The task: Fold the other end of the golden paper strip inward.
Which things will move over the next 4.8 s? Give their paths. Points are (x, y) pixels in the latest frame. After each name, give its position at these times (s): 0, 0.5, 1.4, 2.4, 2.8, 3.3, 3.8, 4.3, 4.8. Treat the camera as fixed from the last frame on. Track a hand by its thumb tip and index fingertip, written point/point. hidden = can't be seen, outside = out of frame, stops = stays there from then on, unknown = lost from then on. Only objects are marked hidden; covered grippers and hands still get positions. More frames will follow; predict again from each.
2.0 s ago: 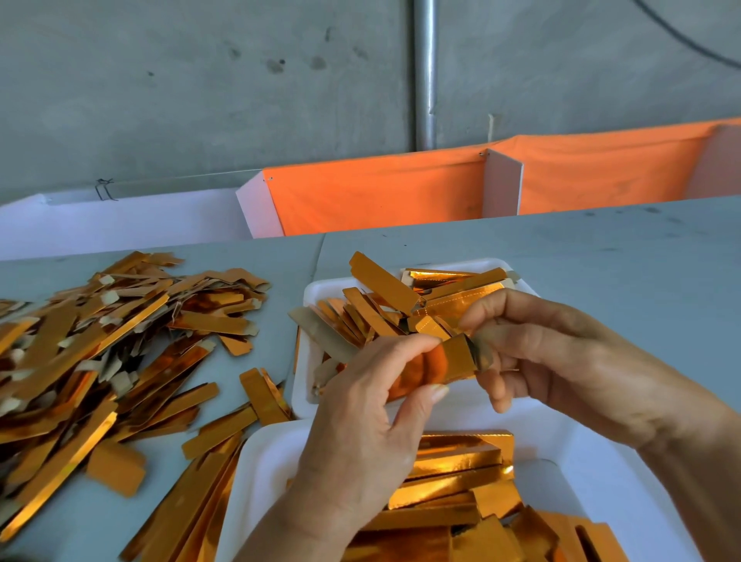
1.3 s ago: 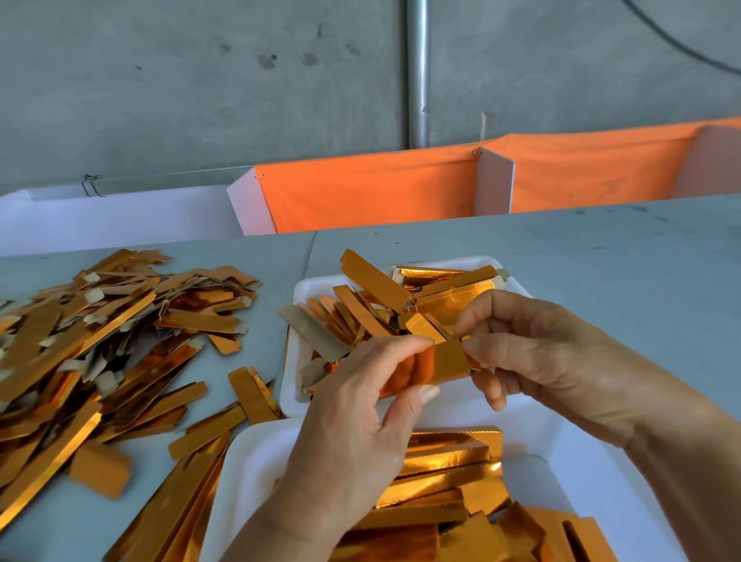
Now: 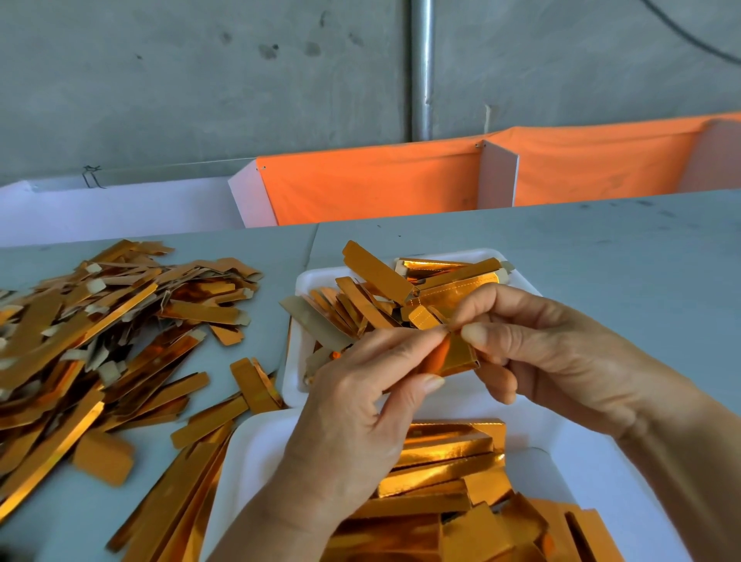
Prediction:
golden paper strip: (442, 357) (435, 360) (431, 341) (430, 355) (425, 357) (426, 362) (432, 365) (430, 368) (434, 372)
left hand: (437, 372)/(448, 318) (444, 380)/(452, 326) (453, 358)/(438, 301) (463, 378)/(452, 316) (465, 388)/(470, 341) (459, 386)/(462, 325) (464, 391)/(474, 335) (455, 392)/(462, 326) (456, 397)/(460, 335)
right hand: (477, 340)/(453, 327) (459, 327)/(470, 346) (405, 446)/(388, 388) (474, 332)/(460, 321) (468, 336)/(460, 328) (470, 342)/(461, 345) (469, 363)/(464, 355) (478, 349)/(449, 336) (466, 366)/(459, 350)

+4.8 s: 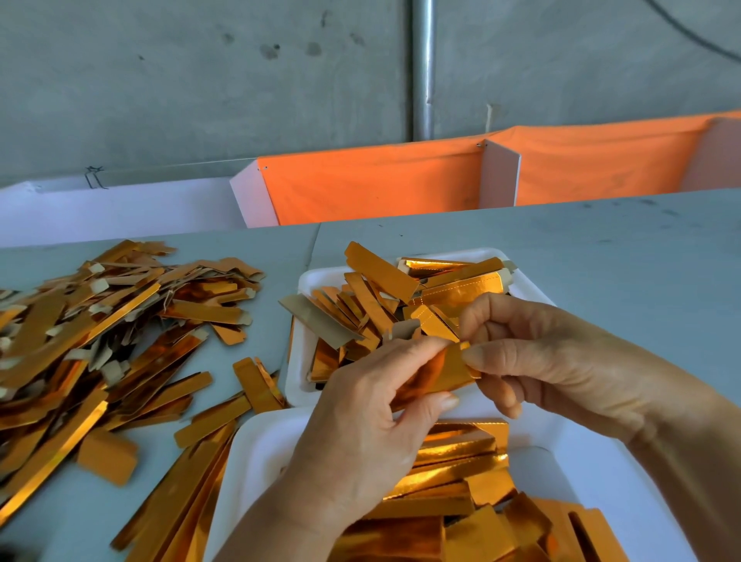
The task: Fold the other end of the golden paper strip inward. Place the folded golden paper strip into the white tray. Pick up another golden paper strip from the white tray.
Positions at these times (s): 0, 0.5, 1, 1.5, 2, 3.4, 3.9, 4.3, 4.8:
golden paper strip: (438, 371) (438, 371) (439, 372) (437, 367) (448, 370) (454, 470) stops
golden paper strip: hidden hidden hidden hidden hidden (436, 330) (438, 344) (429, 346) (439, 344)
left hand: (459, 396)/(463, 334) (458, 398)/(466, 330) (453, 394)/(456, 327) (456, 389)/(464, 323) (469, 395)/(484, 335) (470, 383)/(431, 293) (420, 349)/(434, 341) (457, 370)/(431, 316) (434, 374)/(418, 321)
right hand: (469, 365)/(462, 349) (467, 359)/(458, 346) (470, 355)/(456, 351) (471, 345)/(457, 341) (478, 346)/(481, 356) (481, 293)/(481, 284) (482, 289)/(470, 273) (478, 310)/(457, 314) (477, 328)/(455, 331)

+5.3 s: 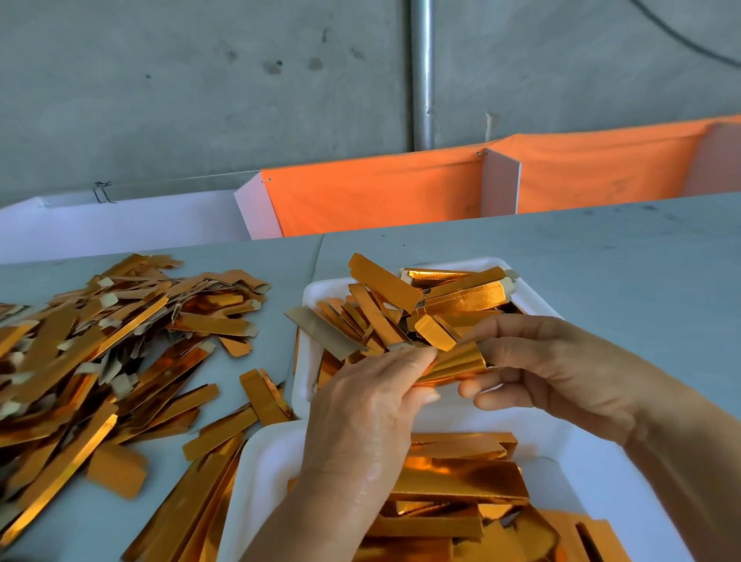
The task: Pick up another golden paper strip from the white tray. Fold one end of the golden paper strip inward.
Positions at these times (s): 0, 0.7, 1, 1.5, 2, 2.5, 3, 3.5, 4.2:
golden paper strip: (445, 366) (454, 347) (450, 341) (450, 346) (450, 348) (455, 355) (458, 357) (447, 362) (453, 366)
left hand: (435, 400)/(435, 350) (421, 372)/(449, 310) (440, 374)/(448, 303) (431, 371)/(445, 309) (429, 372)/(451, 312) (426, 383)/(459, 320) (426, 384)/(455, 323) (445, 379)/(461, 344) (435, 382)/(466, 349)
right hand: (476, 359)/(453, 359) (483, 319)/(439, 344) (489, 312)/(448, 334) (486, 336)/(473, 325) (472, 352)/(466, 332) (492, 333)/(469, 333) (478, 350)/(476, 341) (481, 348)/(477, 345) (493, 351)/(473, 335)

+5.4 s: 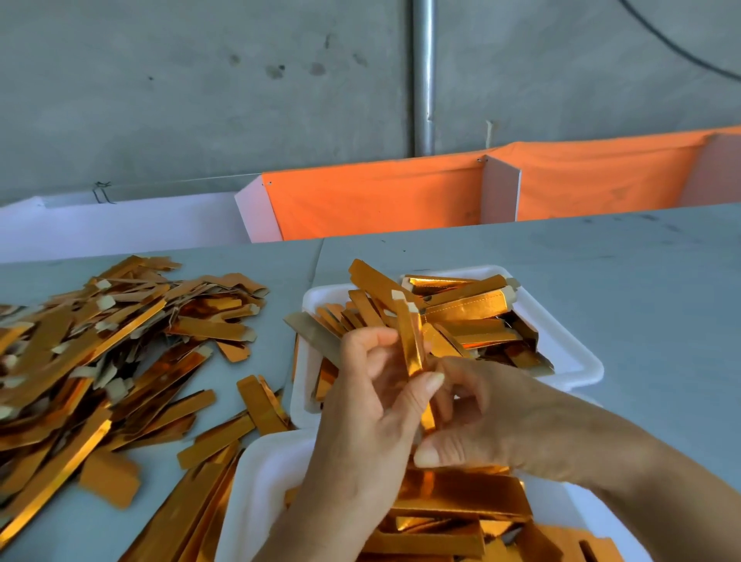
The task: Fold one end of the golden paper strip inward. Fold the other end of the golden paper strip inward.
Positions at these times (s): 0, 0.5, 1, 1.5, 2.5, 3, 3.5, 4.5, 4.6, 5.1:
golden paper strip: (416, 362) (441, 372) (437, 368) (431, 365) (428, 377) (421, 383) (424, 387) (432, 391) stops
left hand: (443, 373)/(416, 335) (466, 381)/(459, 325) (462, 392)/(447, 308) (460, 395)/(441, 311) (468, 393)/(452, 340) (459, 394)/(452, 353) (456, 397)/(462, 352) (459, 409)/(465, 354) (460, 410)/(465, 354) (458, 413)/(448, 367)
right hand: (407, 466)/(422, 417) (461, 330)/(465, 334) (429, 373)/(441, 355) (446, 361)/(448, 358) (451, 353)/(438, 364) (475, 375)/(455, 353) (464, 370)/(454, 368) (464, 379)/(459, 372) (462, 383)/(458, 374) (459, 383)/(463, 369)

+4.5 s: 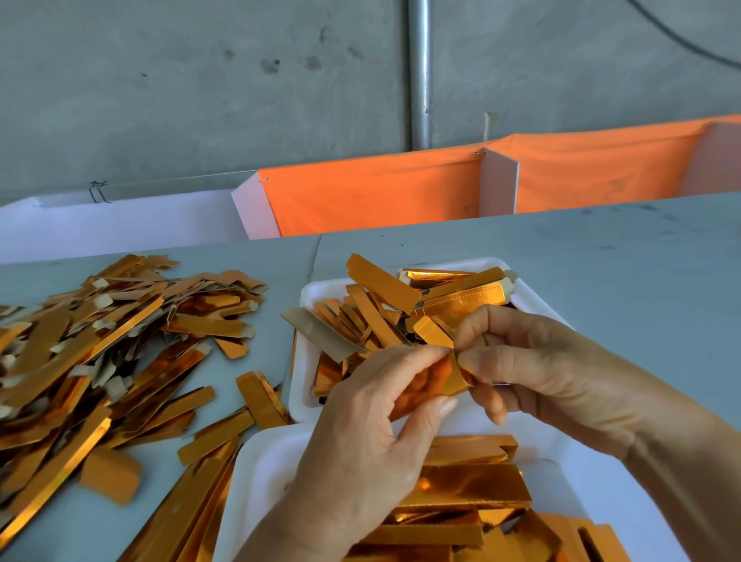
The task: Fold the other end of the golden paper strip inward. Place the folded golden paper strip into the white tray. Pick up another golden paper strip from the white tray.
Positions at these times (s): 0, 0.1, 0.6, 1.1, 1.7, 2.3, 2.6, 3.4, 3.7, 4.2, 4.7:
golden paper strip: (428, 382) (427, 384) (426, 385) (430, 388) (421, 388) (456, 501) stops
golden paper strip: hidden hidden hidden hidden hidden hidden hidden hidden hidden (482, 285) (483, 267)
golden paper strip: hidden hidden hidden hidden hidden hidden hidden hidden hidden (492, 342) (488, 363)
left hand: (456, 400)/(461, 345) (457, 401)/(462, 345) (455, 404)/(444, 358) (460, 406)/(460, 371) (463, 394)/(463, 367) (500, 418)/(482, 373) (466, 403)/(471, 378) (463, 401)/(469, 434) (420, 369)/(420, 396) (404, 365)/(405, 326) (460, 387)/(472, 361)
right hand: (461, 370)/(455, 363) (459, 374)/(455, 365) (455, 374)/(460, 360) (455, 375)/(455, 363) (462, 358)/(444, 353) (469, 389)/(485, 400) (479, 313)/(477, 333) (425, 351)/(440, 372) (424, 353)/(445, 384) (537, 288)/(537, 274) (523, 288)/(521, 278)

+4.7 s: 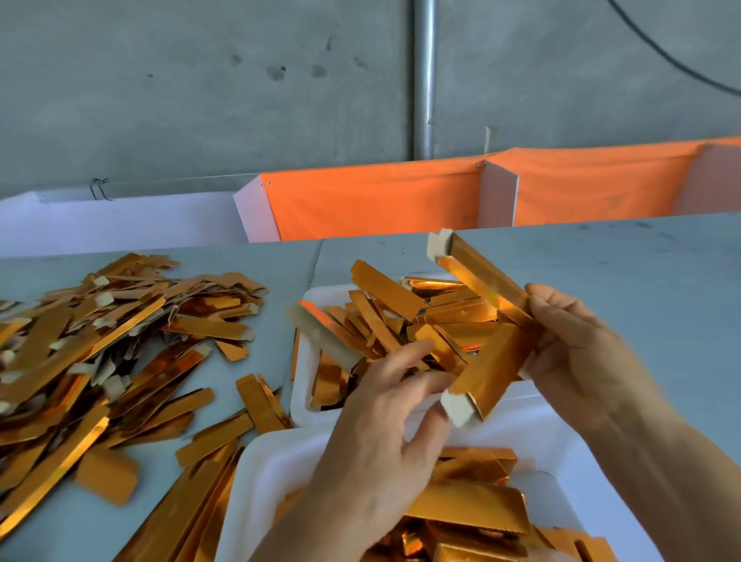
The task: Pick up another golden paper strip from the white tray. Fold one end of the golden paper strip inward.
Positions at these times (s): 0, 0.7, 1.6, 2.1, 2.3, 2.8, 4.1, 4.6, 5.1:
golden paper strip: (486, 279) (508, 270) (409, 360) (439, 371) (426, 369) (430, 374) (447, 358) (442, 362) (449, 375)
golden paper strip: (489, 373) (437, 372) (388, 375) (399, 340) (398, 338) (401, 339) (408, 337) (405, 338) (401, 350)
left hand: (463, 396)/(475, 371) (412, 386)/(437, 366) (390, 348)/(419, 336) (419, 367)/(436, 347) (413, 364)/(428, 338) (420, 381)/(436, 352) (473, 398)/(426, 297) (473, 393)/(432, 305) (464, 392)/(449, 320)
right hand: (525, 301)/(524, 291) (556, 296)/(560, 286) (442, 350)/(430, 367) (453, 325)/(475, 307) (445, 339)/(451, 331) (460, 355)/(445, 342) (458, 350)/(444, 359) (451, 356)/(441, 369) (448, 380)/(433, 387)

